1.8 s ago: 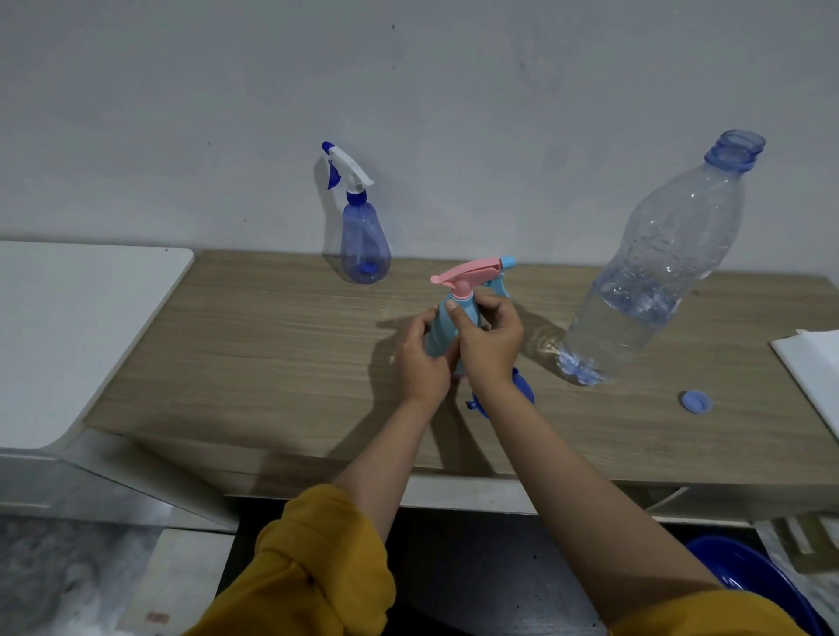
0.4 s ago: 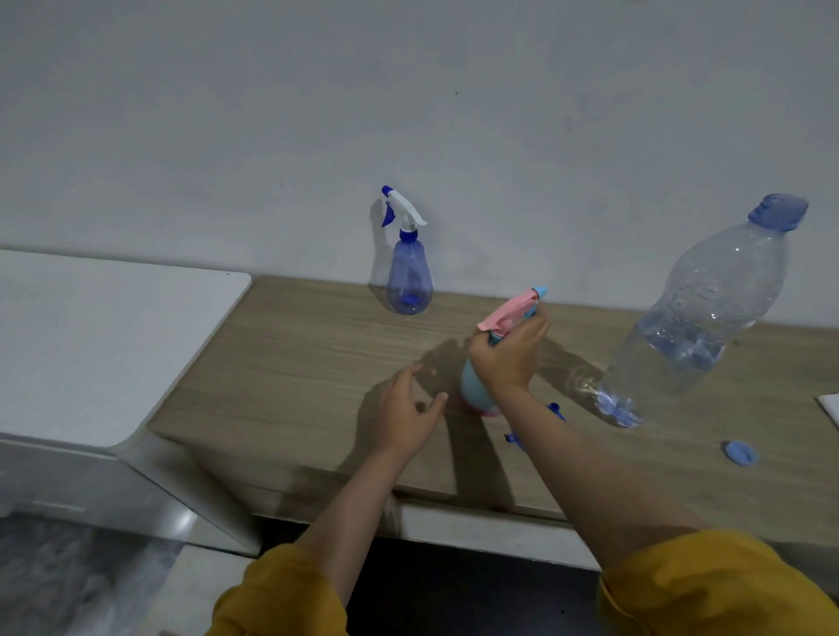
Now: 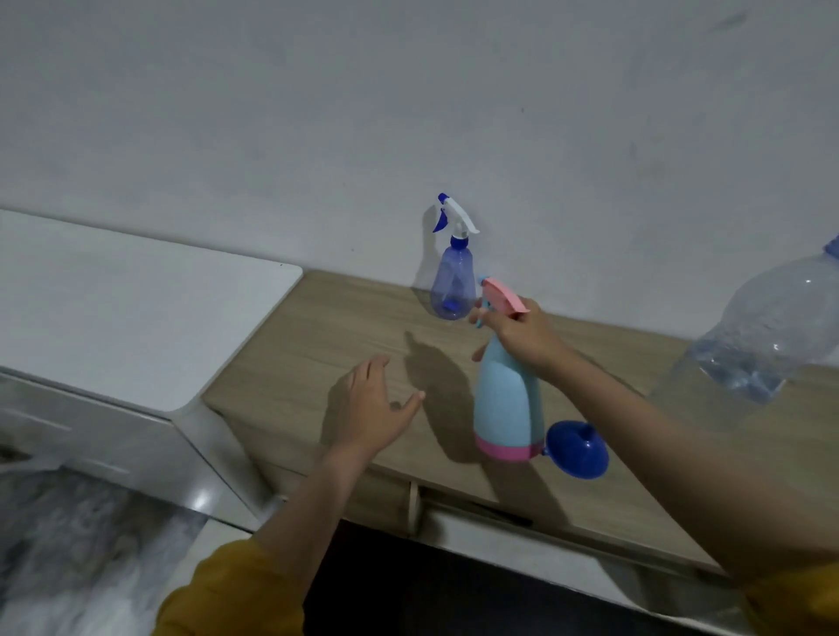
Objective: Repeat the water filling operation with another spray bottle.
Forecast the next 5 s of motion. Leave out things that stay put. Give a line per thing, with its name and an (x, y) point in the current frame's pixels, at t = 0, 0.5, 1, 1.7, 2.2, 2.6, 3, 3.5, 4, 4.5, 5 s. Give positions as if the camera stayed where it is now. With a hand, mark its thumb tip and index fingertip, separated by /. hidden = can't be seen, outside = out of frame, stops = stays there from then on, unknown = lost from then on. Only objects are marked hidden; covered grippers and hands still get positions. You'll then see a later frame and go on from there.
light blue spray bottle with pink trigger head: (507, 383) (493, 462) (483, 461) (487, 408) (505, 376) (514, 326) (535, 273) (537, 269) (529, 267) stops
translucent blue spray bottle body: (454, 283) (454, 283) (454, 283) (454, 283) (454, 283) (454, 283) (454, 283) (454, 283) (455, 280) (455, 281) (495, 330)
white and blue spray nozzle with tube: (456, 216) (456, 216) (456, 216) (456, 216) (456, 216) (456, 216) (456, 216) (456, 216) (456, 216) (459, 216) (502, 250)
left hand: (420, 394)/(387, 361) (384, 418)/(340, 383) (384, 418)/(344, 379) (465, 425)/(425, 370) (515, 418)/(486, 358) (526, 369)/(496, 319) (535, 318)/(514, 285) (533, 306)/(514, 282) (474, 286)/(439, 264) (463, 288)/(450, 259) (519, 357)/(481, 313)
right hand: (477, 314)/(475, 310) (436, 414)/(437, 410) (427, 416)/(418, 396) (443, 341)/(451, 332) (477, 304)/(515, 277) (515, 264)/(520, 251) (536, 244)/(539, 232) (538, 247)/(540, 234) (482, 221)/(485, 211) (456, 238)/(469, 220) (503, 284)/(525, 255)

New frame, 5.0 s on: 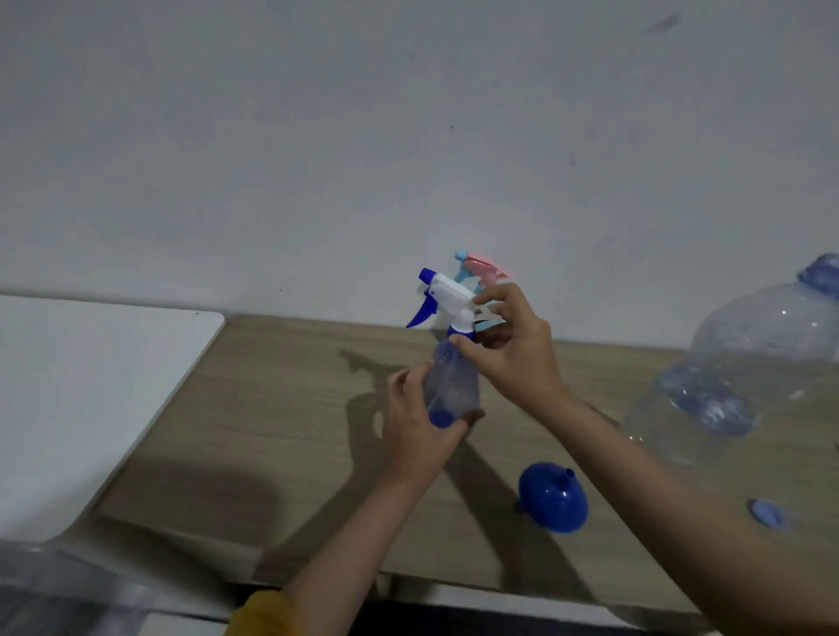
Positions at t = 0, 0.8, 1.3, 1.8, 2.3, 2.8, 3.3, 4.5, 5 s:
translucent blue spray bottle body: (451, 384) (466, 461) (461, 460) (468, 460) (468, 461) (468, 461) (475, 452) stops
white and blue spray nozzle with tube: (448, 298) (476, 394) (476, 397) (483, 399) (484, 399) (491, 395) (548, 245) (546, 431) (550, 442)
left hand: (482, 418)/(433, 367) (486, 496)/(455, 436) (477, 494)/(450, 435) (486, 492)/(446, 435) (486, 491)/(449, 430) (486, 492)/(456, 431) (489, 494)/(451, 430) (487, 495)/(454, 436) (488, 493)/(453, 437)
right hand: (454, 340)/(475, 305) (462, 422)/(494, 419) (469, 422)/(484, 412) (470, 422)/(499, 387) (468, 421)/(500, 387) (471, 415)/(503, 381) (533, 280)/(588, 230) (555, 442)/(569, 427) (527, 516)/(537, 475)

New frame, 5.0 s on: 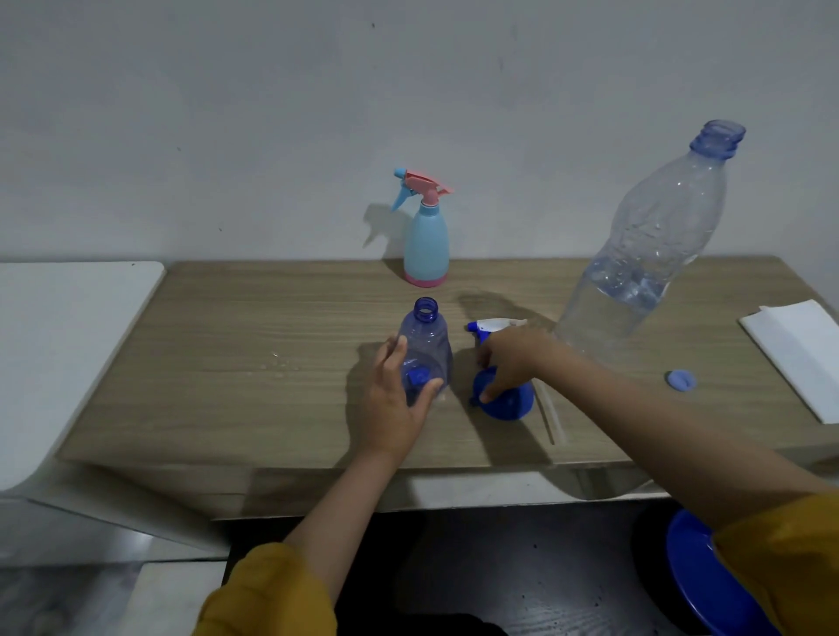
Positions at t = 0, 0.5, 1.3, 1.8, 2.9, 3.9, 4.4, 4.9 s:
translucent blue spray bottle body: (423, 349) (424, 349) (423, 351) (424, 352) (426, 354) (453, 369) (448, 366) (441, 373)
blue plastic funnel: (503, 393) (489, 317) (422, 276) (428, 285) stops
large clear plastic water bottle: (642, 256) (642, 256) (642, 256) (642, 256) (642, 256) (640, 267) (622, 279) (636, 363)
left hand: (440, 382)/(403, 336) (437, 384)/(401, 336) (439, 384)/(408, 337) (440, 381)/(402, 338) (435, 383)/(400, 339) (468, 290)/(387, 264) (468, 293)/(392, 265) (471, 302)/(393, 261)
right hand: (477, 400)/(485, 369) (480, 296)/(477, 269) (432, 306)/(458, 271) (420, 321)/(461, 276) (487, 292)/(516, 242) (617, 226)/(731, 134) (574, 238)/(636, 96) (534, 351)/(489, 205)

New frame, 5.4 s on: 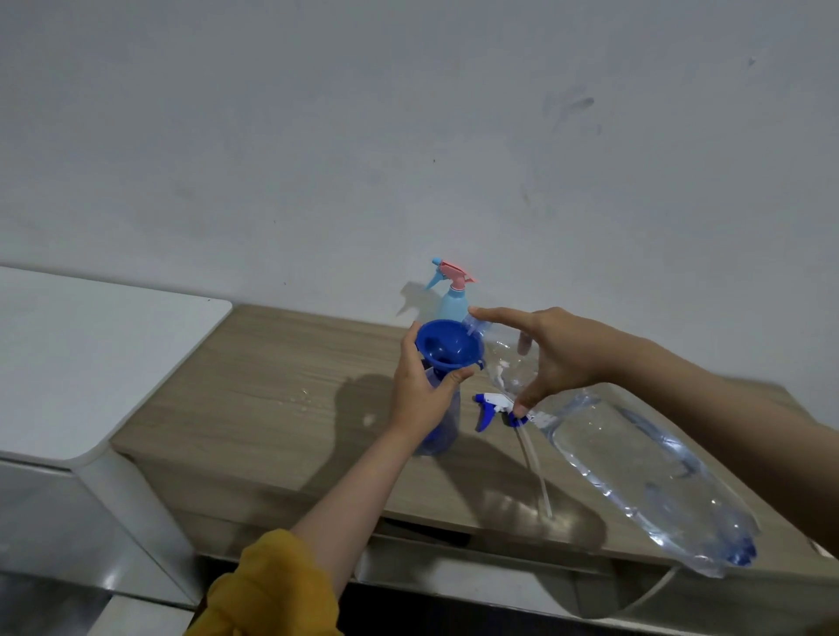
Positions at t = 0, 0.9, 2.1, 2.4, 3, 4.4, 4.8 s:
translucent blue spray bottle body: (440, 420) (439, 421) (442, 420) (445, 423) (451, 420) (443, 410) (437, 402)
blue plastic funnel: (448, 345) (446, 345) (449, 344) (452, 345) (448, 347) (438, 344) (492, 313)
large clear plastic water bottle: (616, 449) (650, 444) (646, 458) (611, 448) (651, 365) (641, 360) (641, 360)
left hand: (470, 371)/(431, 323) (470, 372)/(429, 321) (469, 371)/(429, 322) (471, 372)/(429, 321) (472, 378)/(412, 323) (458, 396)/(435, 377) (453, 397)/(427, 374)
right hand: (512, 412)/(471, 303) (519, 412)/(465, 319) (527, 423)/(478, 321) (528, 415)/(511, 294) (625, 336)/(697, 235) (429, 372)/(411, 315) (481, 329)/(477, 288)

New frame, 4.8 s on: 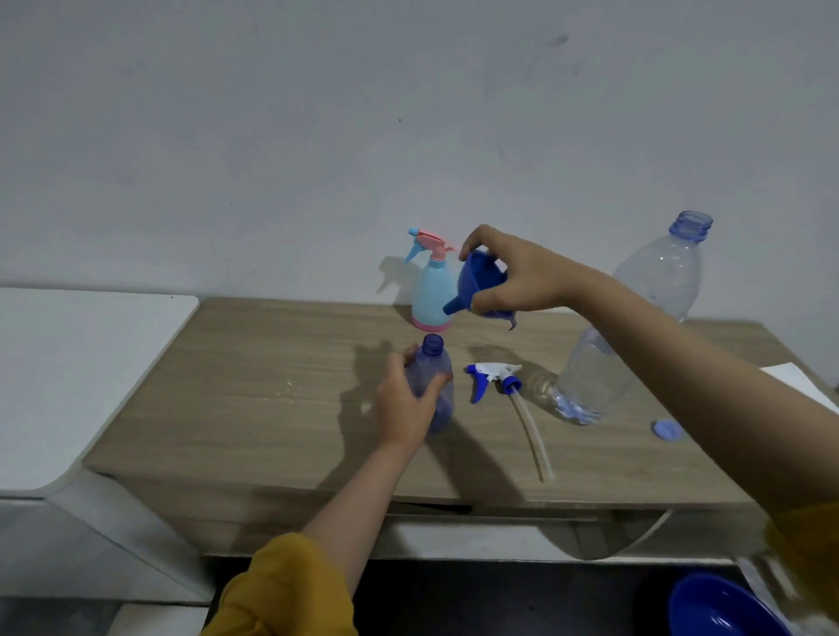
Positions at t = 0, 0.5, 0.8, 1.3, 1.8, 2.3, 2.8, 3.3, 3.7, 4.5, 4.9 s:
white and blue spray nozzle with tube: (494, 375) (494, 375) (494, 375) (494, 375) (492, 378) (526, 248) (505, 179) (440, 265) (415, 321) (433, 327) (428, 326)
blue plastic funnel: (481, 285) (510, 396) (481, 440) (476, 447) stops
right hand: (471, 303)/(463, 259) (493, 410)/(516, 380) (460, 454)/(492, 431) (514, 394)/(528, 376) (509, 385)/(509, 374) (524, 275)/(537, 278) (497, 213)/(515, 213) (439, 294)/(452, 291) (426, 340)/(434, 335) (434, 349)/(443, 343) (427, 347)/(446, 334)

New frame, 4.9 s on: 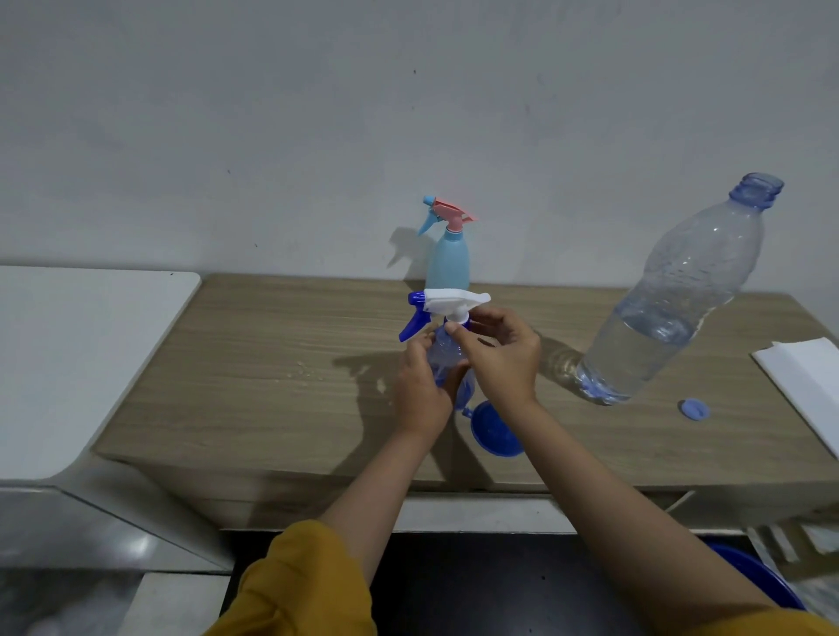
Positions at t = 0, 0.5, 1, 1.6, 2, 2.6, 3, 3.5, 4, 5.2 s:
translucent blue spray bottle body: (447, 363) (449, 363) (447, 362) (446, 364) (443, 362) (444, 363) (441, 367) (447, 373) (416, 436) (438, 454)
white and blue spray nozzle with tube: (447, 304) (453, 298) (452, 294) (461, 294) (460, 295) (464, 297) (465, 296) (469, 276) (348, 338) (354, 375)
left hand: (460, 366)/(438, 338) (463, 363)/(439, 338) (460, 365)/(435, 336) (462, 365)/(435, 336) (459, 367)/(433, 338) (458, 366)/(438, 343) (460, 362)/(439, 347) (420, 392)/(405, 368) (313, 424)/(290, 403) (308, 442)/(266, 415)
right hand: (448, 328)/(468, 314) (445, 321)/(460, 315) (448, 330)/(463, 318) (442, 336)/(463, 314) (441, 335)/(459, 312) (446, 330)/(452, 316) (438, 332)/(487, 305) (441, 299)/(456, 281) (345, 377)/(345, 371) (363, 409)/(337, 389)

